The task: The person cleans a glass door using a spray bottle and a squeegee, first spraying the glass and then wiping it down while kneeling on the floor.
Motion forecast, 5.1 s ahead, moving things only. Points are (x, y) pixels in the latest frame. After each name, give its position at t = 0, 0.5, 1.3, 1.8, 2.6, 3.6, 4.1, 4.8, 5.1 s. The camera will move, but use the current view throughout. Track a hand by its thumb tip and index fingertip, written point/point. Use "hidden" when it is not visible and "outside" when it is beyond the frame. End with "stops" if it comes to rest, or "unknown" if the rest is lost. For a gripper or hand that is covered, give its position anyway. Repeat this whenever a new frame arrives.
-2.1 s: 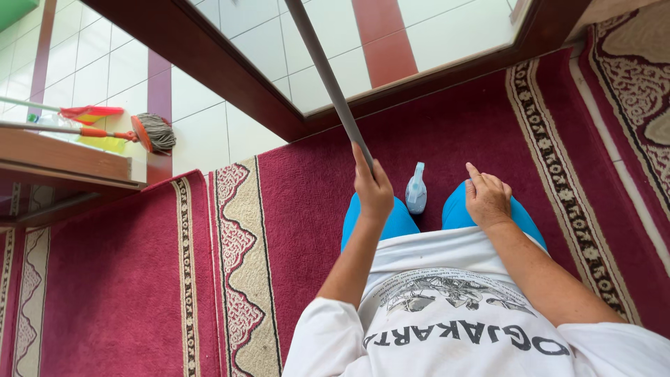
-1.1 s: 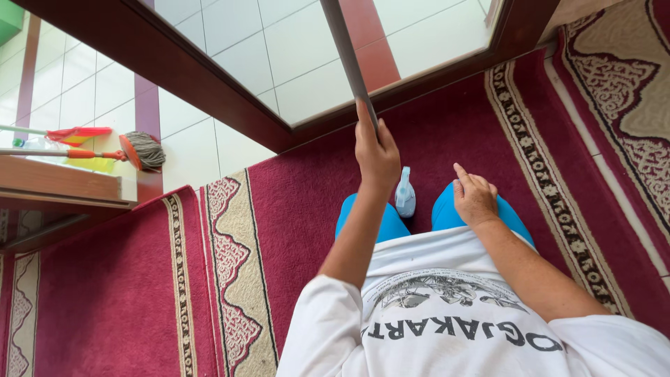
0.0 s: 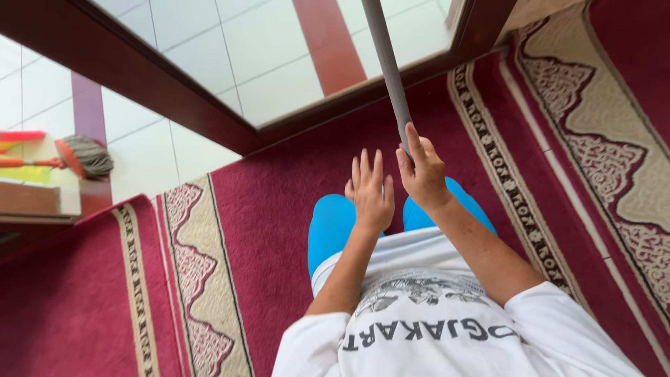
pink squeegee with grey handle: (382, 44) (355, 19) (385, 9) (392, 59) (397, 28) outside (370, 32) (360, 34) (362, 13)
left hand: (388, 176)/(375, 150) (385, 194)/(387, 175) (388, 195)/(390, 182) stops
right hand: (398, 153)/(413, 125) (390, 153)/(394, 130) (396, 130)/(406, 100) (409, 180)/(419, 154) (407, 162)/(418, 137) (391, 120)/(408, 88) (391, 167)/(399, 143) (388, 169)/(394, 144) (378, 119)/(387, 91)

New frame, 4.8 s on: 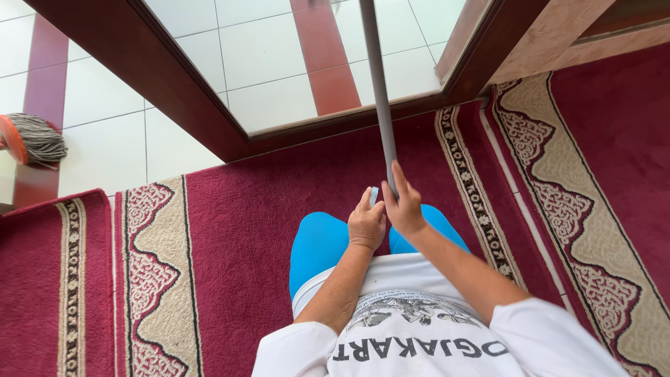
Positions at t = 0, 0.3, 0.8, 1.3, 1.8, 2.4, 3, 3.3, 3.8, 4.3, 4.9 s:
pink squeegee with grey handle: (376, 61) (385, 42) (379, 65) (368, 89) (375, 24) (381, 14) (382, 73) (397, 73) (389, 64) (373, 96) (398, 60)
left hand: (380, 213)/(382, 204) (379, 212)/(382, 205) (381, 214)/(384, 204) (384, 210)/(384, 204) (379, 214)/(382, 204) (380, 213)/(381, 202) (383, 212)/(383, 203) (379, 213)/(380, 204) (378, 215)/(381, 207) (380, 213)/(382, 205) (378, 210)/(380, 189)
right hand: (384, 186)/(395, 163) (384, 138)/(399, 113) (386, 173)/(399, 151) (383, 199)/(393, 178) (375, 144)/(392, 119) (368, 129)/(387, 101) (376, 176)/(392, 152) (394, 159)/(410, 134) (398, 137)/(418, 106) (428, 182)/(430, 159) (477, 113)/(478, 88)

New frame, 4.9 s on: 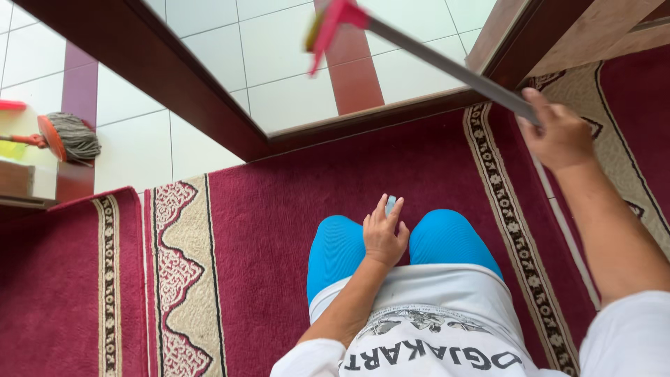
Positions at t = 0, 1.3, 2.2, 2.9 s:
pink squeegee with grey handle: (429, 57) (440, 27) (447, 68) (395, 79)
right hand: (519, 119)/(523, 92) (435, 89)/(434, 107) (424, 140)/(426, 152) (406, 147)/(408, 153)

